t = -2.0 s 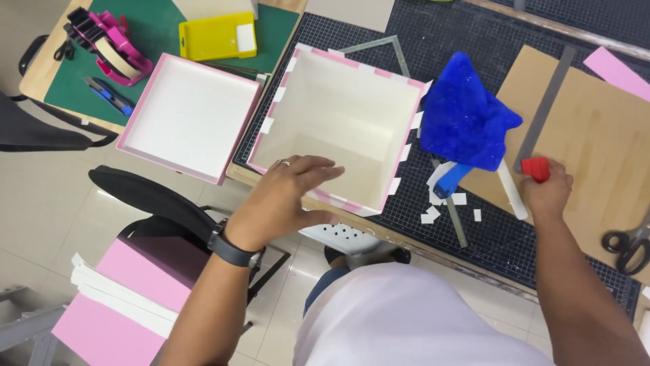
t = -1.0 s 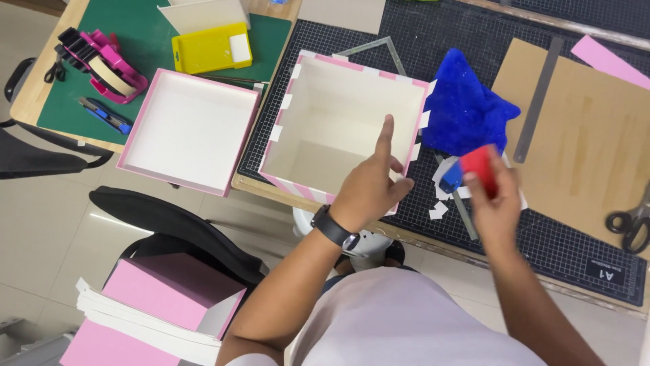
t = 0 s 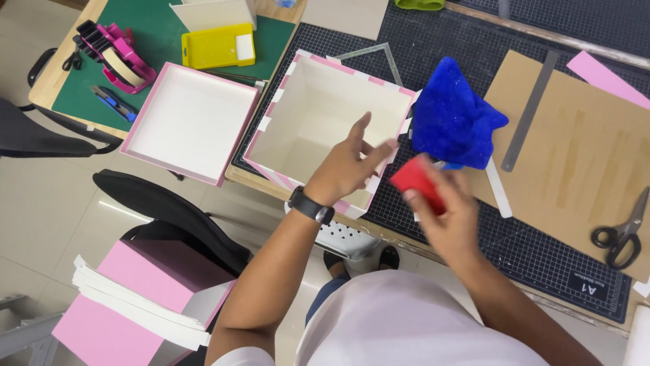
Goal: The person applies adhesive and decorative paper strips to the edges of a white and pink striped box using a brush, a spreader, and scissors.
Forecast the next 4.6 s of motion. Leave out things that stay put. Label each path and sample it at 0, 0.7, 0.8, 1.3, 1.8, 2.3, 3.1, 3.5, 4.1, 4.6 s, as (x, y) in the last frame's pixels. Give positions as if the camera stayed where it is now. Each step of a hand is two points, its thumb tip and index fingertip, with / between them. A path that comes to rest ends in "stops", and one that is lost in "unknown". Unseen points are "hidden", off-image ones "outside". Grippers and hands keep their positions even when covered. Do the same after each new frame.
red plastic spreader: (417, 184) (415, 159) (412, 159) (460, 145) (434, 128) (429, 125) (465, 110) (450, 95) (527, 144) (541, 201)
left hand: (395, 143)/(367, 118) (386, 151)/(362, 110) (382, 137)/(362, 110) (423, 131)/(397, 106) (403, 130)/(388, 103) (392, 107)/(383, 97) (411, 93)/(399, 73) (408, 93)/(390, 68) (408, 118)/(388, 39) (387, 189)/(412, 113)
right hand: (411, 194)/(422, 160) (407, 168)/(416, 133) (403, 169)/(410, 135) (448, 154)/(464, 123) (423, 139)/(433, 108) (416, 137)/(424, 105) (448, 116)/(461, 87) (434, 103)/(443, 71) (518, 150)/(544, 130) (502, 162)/(512, 144)

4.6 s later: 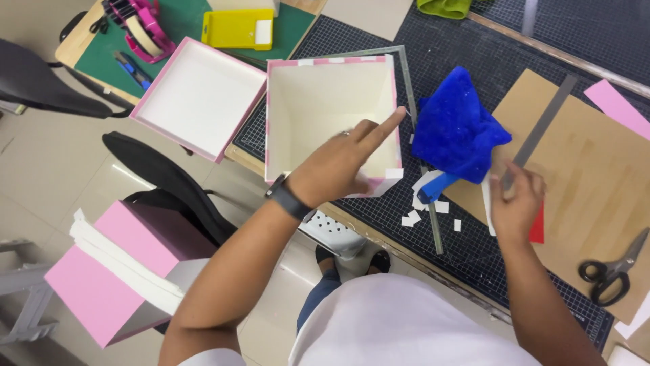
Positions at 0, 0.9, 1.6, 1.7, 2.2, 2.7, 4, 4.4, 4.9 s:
left hand: (370, 185)/(400, 112) (369, 182)/(363, 178) (367, 181)/(361, 175) (366, 182)/(363, 174) (334, 181)/(326, 177) (335, 180)/(329, 177) (301, 179)/(294, 174) (297, 177)/(294, 155) (294, 180)/(293, 154)
right hand: (495, 177)/(507, 160) (398, 178)/(389, 179) (391, 179)/(393, 174) (392, 180)/(396, 178) (389, 179)/(396, 174) (387, 180)/(397, 175) (391, 184)/(395, 166) (389, 175)/(397, 171) (413, 173)/(413, 143)

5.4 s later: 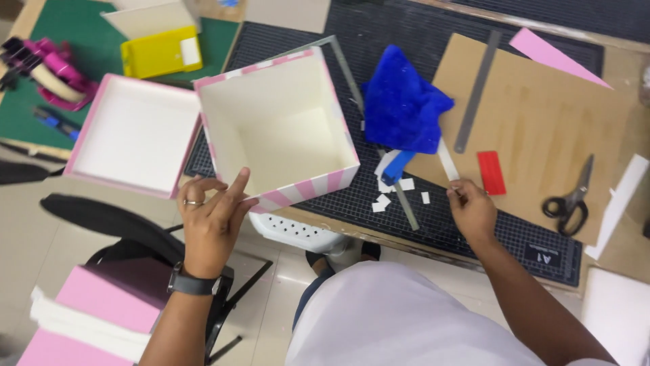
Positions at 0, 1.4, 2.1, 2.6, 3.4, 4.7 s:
pink and white striped box: (277, 129) (279, 109) (280, 112) (283, 113) (299, 114) (242, 89)
white bone folder: (448, 163) (382, 90) (379, 91) (404, 98) (301, 184) (319, 157)
left hand: (255, 198)/(245, 168) (362, 138)/(362, 131) (366, 135)/(362, 127) (317, 100)/(303, 68) (257, 81)/(256, 41) (292, 121)/(302, 96)
right hand: (451, 192)/(453, 186) (376, 126)/(376, 127) (375, 126)/(375, 125) (408, 123)/(398, 117) (352, 216)/(339, 209) (346, 173)/(348, 158)

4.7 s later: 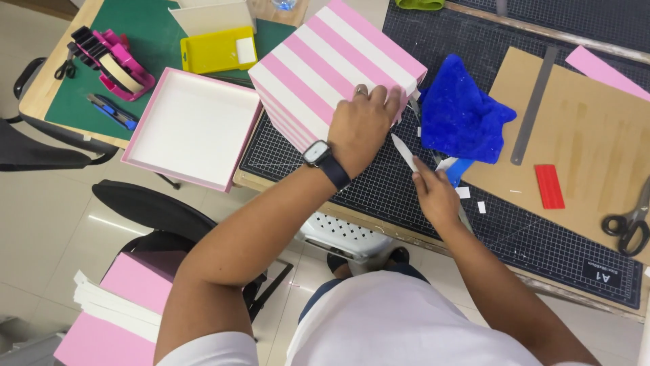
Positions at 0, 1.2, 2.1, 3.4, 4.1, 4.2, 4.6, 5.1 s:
white bone folder: (406, 155) (397, 136) (382, 153) (355, 186) (387, 149) (397, 138) (401, 134) (352, 187)
left hand: (378, 118)/(393, 94) (353, 77)/(357, 34) (355, 75)/(357, 37) stops
right hand: (415, 174)/(415, 160) (407, 154)/(405, 138) (393, 169)/(388, 151) (367, 200)/(362, 183) (395, 165)/(394, 148) (407, 156)/(405, 141) (407, 141)/(403, 134) (364, 207)/(358, 187)

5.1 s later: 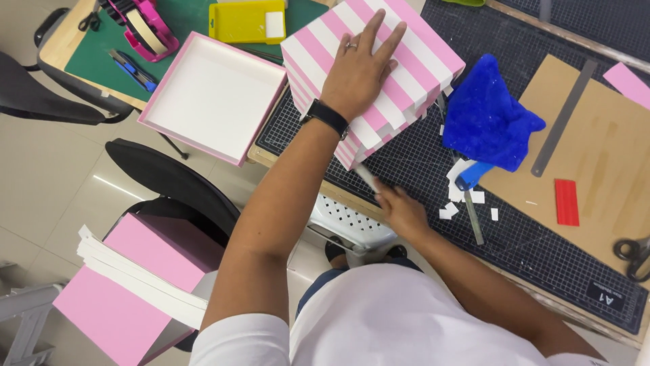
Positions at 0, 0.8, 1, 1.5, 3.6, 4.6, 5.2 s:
pink and white striped box: (371, 77) (370, 69) (366, 72) (400, 108) (371, 123) (375, 131) (372, 135)
white bone folder: (367, 177) (547, 202) (559, 222) (553, 218) (553, 245) stops
left hand: (393, 60)/(402, 23) (417, 94)/(466, 57) (410, 87)/(464, 50) (333, 57)/outside (374, 63)/(366, 53) (377, 62)/(369, 65) (372, 59)/(365, 68)
right hand: (378, 199)/(374, 177) (539, 217)/(567, 208) (548, 238)/(566, 231) (545, 240)/(564, 229) outside outside outside

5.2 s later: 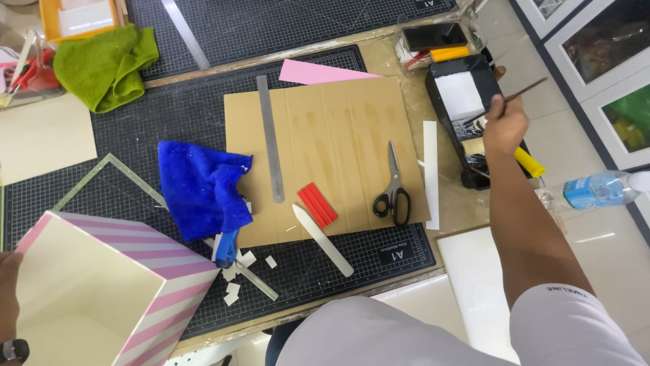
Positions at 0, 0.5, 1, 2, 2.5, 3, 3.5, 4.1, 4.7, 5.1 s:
pink and white striped box: (107, 290) (98, 307) (88, 304) (68, 319) (85, 308) (76, 313) (64, 320) (76, 313) stops
thin glue brush: (505, 101) (495, 105) (410, 133) (33, 258) (23, 256) (23, 255) (36, 247) outside stops
left hand: (24, 245)/(28, 255) (4, 271)/outside (27, 257)/outside outside outside outside outside outside outside outside
right hand: (499, 98)/(497, 106) (483, 95)/(491, 110) (376, 105)/(372, 112) (7, 267)/(1, 265) outside outside (7, 253)/(7, 250) outside outside outside

